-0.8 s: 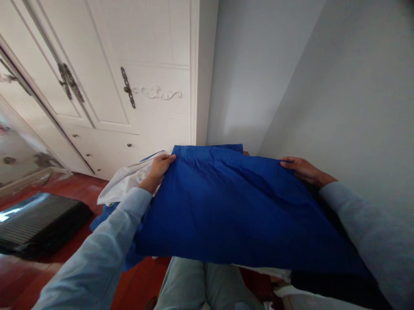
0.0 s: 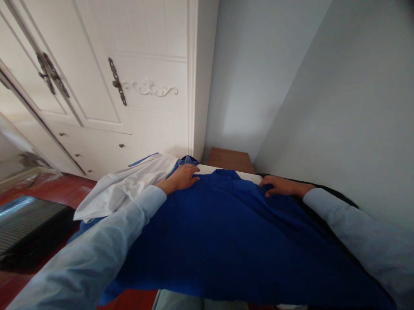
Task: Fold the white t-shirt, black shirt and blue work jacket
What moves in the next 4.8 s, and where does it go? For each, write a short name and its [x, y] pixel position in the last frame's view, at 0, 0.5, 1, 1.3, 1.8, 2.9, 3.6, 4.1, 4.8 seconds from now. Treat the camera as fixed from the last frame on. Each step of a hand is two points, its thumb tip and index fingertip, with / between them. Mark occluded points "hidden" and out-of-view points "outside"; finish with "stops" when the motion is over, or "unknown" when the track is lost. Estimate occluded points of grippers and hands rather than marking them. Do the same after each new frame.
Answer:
blue work jacket: [230, 237] [230, 237] [233, 235] [232, 232] [229, 231] [231, 225] [229, 219] stops
left hand: [199, 178]/[200, 172] [205, 180]/[204, 182] [201, 177]/[200, 177] [195, 174]/[190, 171] [179, 172]/[183, 170] [178, 163]/[180, 158] [216, 188]/[209, 181] [213, 191]/[209, 182] [212, 191]/[209, 182]
right hand: [266, 195]/[259, 189] [268, 191]/[269, 195] [273, 179]/[273, 184] [279, 179]/[278, 180] [266, 191]/[264, 186] unknown

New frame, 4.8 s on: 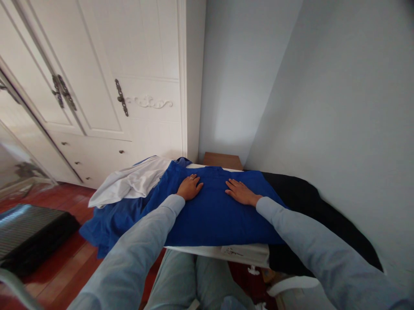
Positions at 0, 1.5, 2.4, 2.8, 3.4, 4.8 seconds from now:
left hand: [202, 183]/[200, 177] [202, 184]/[200, 178] [202, 184]/[200, 177] [198, 187]/[196, 179] [201, 253]/[208, 213] unknown
right hand: [225, 190]/[225, 182] [226, 190]/[226, 182] [228, 190]/[227, 182] [245, 185]/[246, 177] [248, 240]/[236, 222] [216, 281]/[214, 264]

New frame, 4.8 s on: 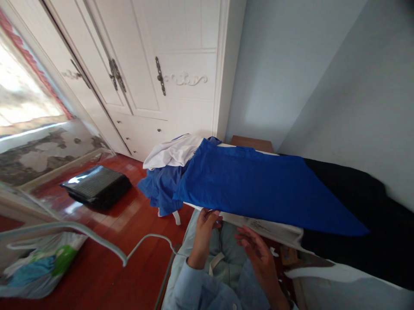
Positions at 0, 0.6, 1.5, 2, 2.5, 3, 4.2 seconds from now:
blue work jacket: hidden [247, 183] [242, 184] [244, 184] [251, 182] [337, 213] [347, 222]
right hand: [244, 241]/[241, 229] [276, 233]/[262, 223] [348, 180]/[318, 188] [288, 160]/[282, 167] [289, 158]/[293, 157] outside [404, 255]/[398, 256]

